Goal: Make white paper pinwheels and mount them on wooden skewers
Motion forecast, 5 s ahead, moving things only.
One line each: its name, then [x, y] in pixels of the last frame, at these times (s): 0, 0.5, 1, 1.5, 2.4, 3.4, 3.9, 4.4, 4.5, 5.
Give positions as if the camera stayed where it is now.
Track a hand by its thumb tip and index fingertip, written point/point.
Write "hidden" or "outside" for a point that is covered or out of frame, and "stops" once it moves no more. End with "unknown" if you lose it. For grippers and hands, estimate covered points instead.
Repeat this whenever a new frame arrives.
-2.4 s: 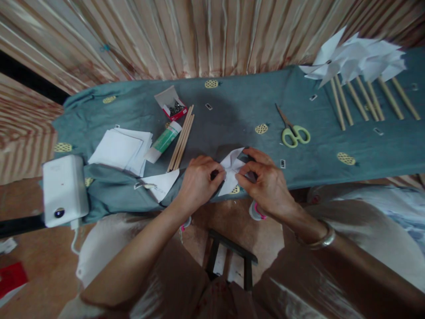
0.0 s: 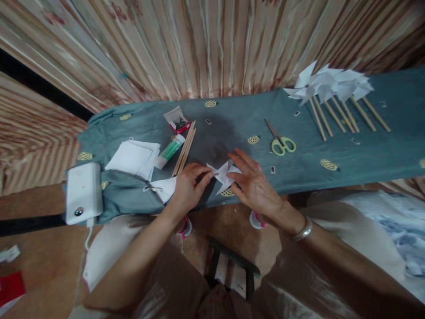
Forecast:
white paper pinwheel: [221, 175] [222, 171] [222, 170] [207, 157] [200, 154] [213, 163] [212, 164] [212, 165] [211, 166] [205, 171]
left hand: [212, 173]/[214, 174] [216, 178]/[212, 172] [213, 167]/[216, 170] [211, 161]/[200, 146] [206, 158]/[198, 143] [215, 166]/[205, 146] [214, 167]/[205, 145] [215, 170]/[205, 146] [213, 170]/[205, 146] [207, 174]/[199, 150]
right hand: [233, 182]/[226, 181] [231, 175]/[227, 178] [229, 175]/[224, 177] [214, 181]/[208, 161] [217, 170]/[203, 159] [217, 159]/[217, 141] [213, 166]/[212, 146] [213, 168]/[211, 147] [212, 169]/[211, 149] [204, 172]/[202, 155]

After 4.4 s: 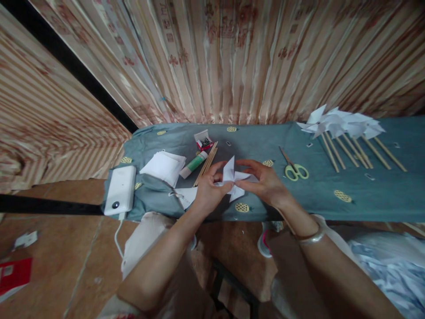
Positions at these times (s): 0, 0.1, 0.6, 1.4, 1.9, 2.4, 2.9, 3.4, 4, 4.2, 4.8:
white paper pinwheel: [234, 180] [233, 181] [227, 184] [167, 142] [163, 137] [167, 137] [169, 137] [170, 137] [169, 137] [169, 138] [204, 150]
left hand: [236, 184]/[229, 163] [235, 184]/[229, 163] [230, 186]/[222, 166] [168, 144]/[161, 140] [163, 139]/[157, 134] [166, 138]/[161, 133] [168, 138]/[162, 133] [169, 139]/[163, 134] [169, 139]/[163, 134] [169, 139]/[163, 134] [203, 153]/[198, 144]
right hand: [235, 182]/[234, 165] [234, 183]/[233, 166] [228, 185]/[225, 170] [217, 148]/[216, 150] [205, 145]/[203, 147] [203, 146]/[202, 148] [204, 144]/[202, 145] [205, 144]/[203, 148] [205, 142]/[205, 146] [210, 146]/[212, 150] [231, 167]/[230, 166]

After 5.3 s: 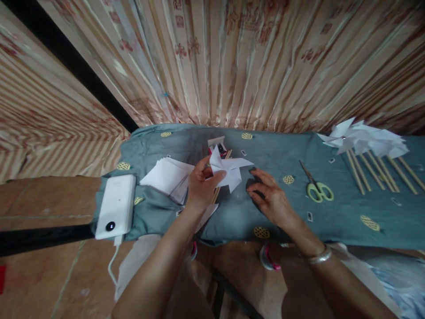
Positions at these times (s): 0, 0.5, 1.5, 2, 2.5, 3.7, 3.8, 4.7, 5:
white paper pinwheel: [228, 169] [240, 180] [247, 191] [247, 191] [248, 192] [254, 202] stops
small metal thumbtack: [248, 191] [257, 195] [250, 197] [250, 198] [252, 197] hidden hidden hidden hidden
left hand: [228, 173]/[218, 158] [240, 184]/[230, 165] [252, 197]/[242, 175] [252, 198]/[242, 173] [254, 200]/[242, 172] [258, 205]/[250, 202] [257, 204]/[249, 205] [256, 203]/[242, 209] [257, 203]/[241, 210]
right hand: [251, 191]/[247, 193] [258, 198]/[257, 198] [253, 200]/[252, 200] [253, 201]/[252, 201] [252, 200]/[252, 202] [255, 207]/[254, 200] stops

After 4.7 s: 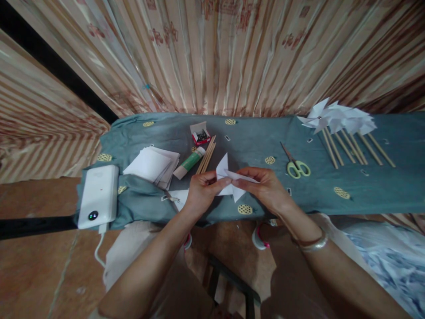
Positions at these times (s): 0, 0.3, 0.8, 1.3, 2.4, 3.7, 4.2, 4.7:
left hand: [234, 180]/[223, 188] [234, 179]/[222, 189] [235, 180]/[229, 185] [234, 181]/[228, 183] [234, 181]/[227, 185] [235, 182]/[230, 178] stops

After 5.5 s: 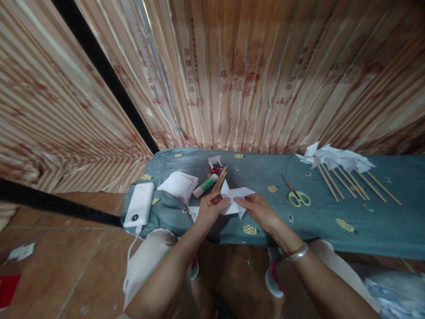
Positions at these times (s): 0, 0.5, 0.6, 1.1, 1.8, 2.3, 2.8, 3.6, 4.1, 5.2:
white paper pinwheel: [233, 198] [254, 184] [256, 184] [266, 185] [275, 181] [285, 183] [289, 196] [249, 230] [249, 224] [248, 224]
wooden skewer: hidden hidden hidden hidden hidden [218, 181] [253, 250] [240, 259] [242, 254] [242, 254]
left hand: [234, 199]/[229, 194] [212, 194]/[213, 193] [214, 194]/[217, 193] [188, 191]/[191, 189] [220, 187]/[221, 186] [222, 186]/[221, 188] [260, 231]/[253, 234] [247, 243]/[247, 246] [248, 244]/[246, 252] [249, 243]/[248, 246]
right hand: [235, 199]/[232, 199] [254, 186]/[253, 187] [257, 185]/[256, 188] [269, 185]/[267, 187] [277, 181]/[275, 184] [286, 183]/[283, 185] [292, 198]/[289, 200] [258, 228]/[253, 228] [255, 226]/[250, 221] [252, 219]/[248, 221]

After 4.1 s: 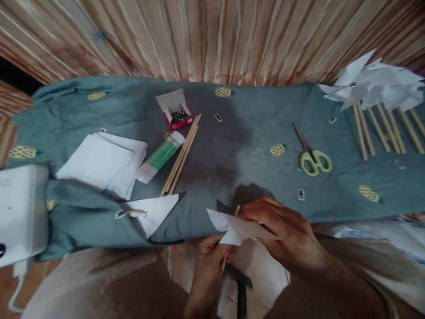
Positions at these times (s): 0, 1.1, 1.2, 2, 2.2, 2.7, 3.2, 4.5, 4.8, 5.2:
white paper pinwheel: [238, 228] [236, 223] [238, 218] [230, 202] [231, 204] [230, 202] [230, 202] [217, 113] [224, 121] [236, 122]
small metal thumbtack: hidden hidden hidden hidden hidden hidden hidden [217, 113] [224, 121] [236, 122]
wooden skewer: [225, 258] [225, 260] [225, 262] [233, 281] [233, 279] [234, 278] [235, 281] [217, 203] [217, 194] [218, 187]
left hand: [234, 241]/[231, 252] [235, 242]/[234, 243] [237, 240]/[235, 238] [246, 257]/[234, 244] [245, 252]/[234, 244] [246, 251]/[238, 249] [248, 252]/[239, 249] [232, 183]/[217, 174] [231, 179]/[220, 166] [232, 179]/[222, 162]
right hand: [249, 227]/[240, 225] [243, 215]/[237, 216] [240, 212]/[235, 214] [236, 207]/[232, 195] [236, 210]/[231, 190] [234, 207]/[232, 193] [233, 207]/[234, 196] [313, 106]/[259, 132] [267, 120]/[241, 120] [253, 125]/[244, 112]

